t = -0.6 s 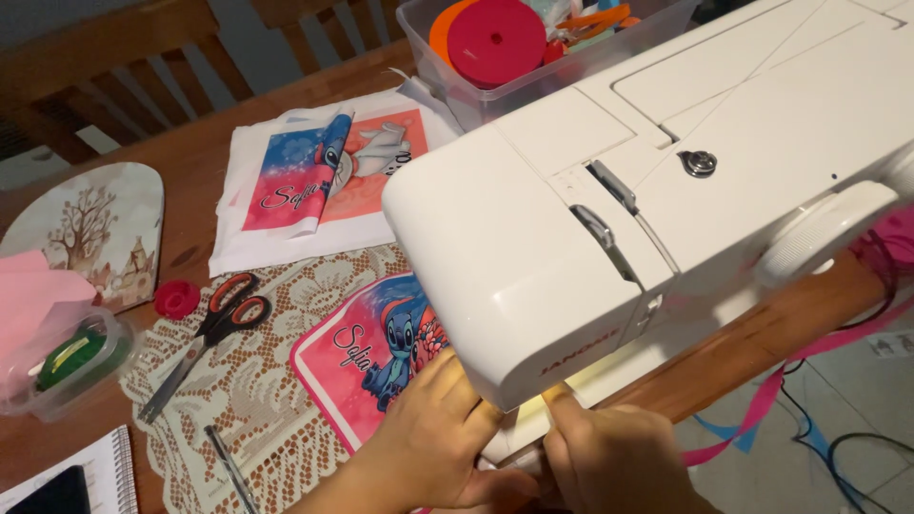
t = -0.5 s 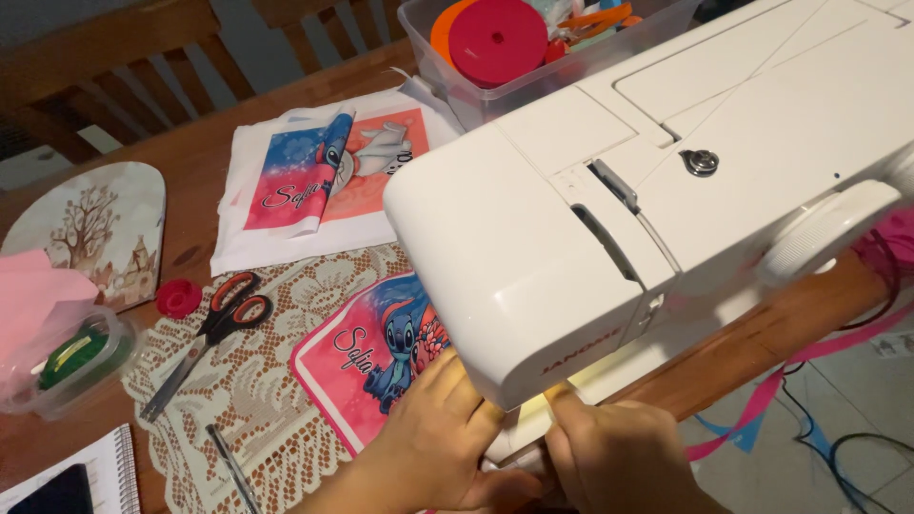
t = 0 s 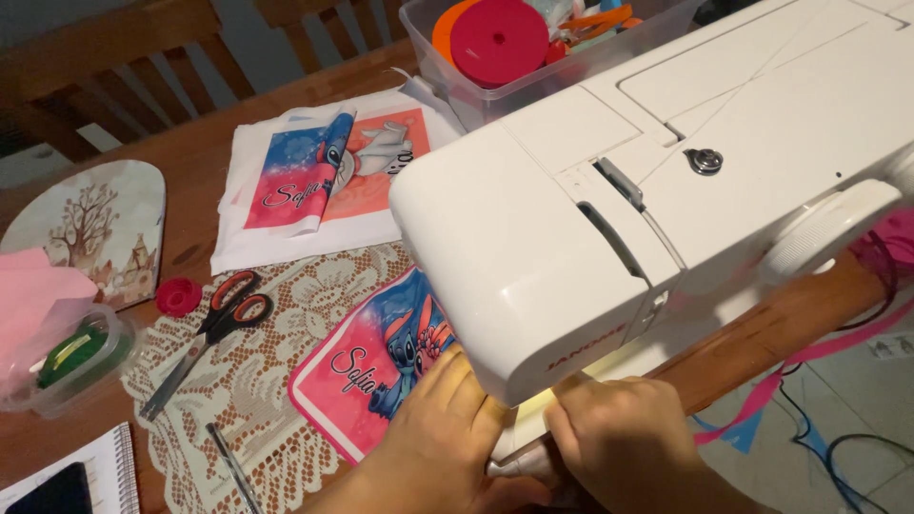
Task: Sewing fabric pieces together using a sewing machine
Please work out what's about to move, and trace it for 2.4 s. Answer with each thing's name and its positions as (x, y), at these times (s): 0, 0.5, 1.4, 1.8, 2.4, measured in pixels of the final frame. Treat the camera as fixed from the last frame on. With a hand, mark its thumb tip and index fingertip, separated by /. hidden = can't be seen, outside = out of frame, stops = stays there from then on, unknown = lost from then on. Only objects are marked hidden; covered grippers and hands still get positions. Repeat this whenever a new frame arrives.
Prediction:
pink and blue Stitch fabric with pink trim: (407, 367) (409, 378) (417, 398) (418, 408) (426, 408)
left hand: (552, 497)/(526, 380) (501, 416)/(506, 408) (527, 401)/(535, 378) (532, 423)/(540, 385) (526, 421)/(547, 380)
right hand: (560, 402)/(577, 412) (544, 419)/(566, 431) (559, 405)/(579, 421) (558, 422)/(581, 426) (562, 437)/(556, 387)

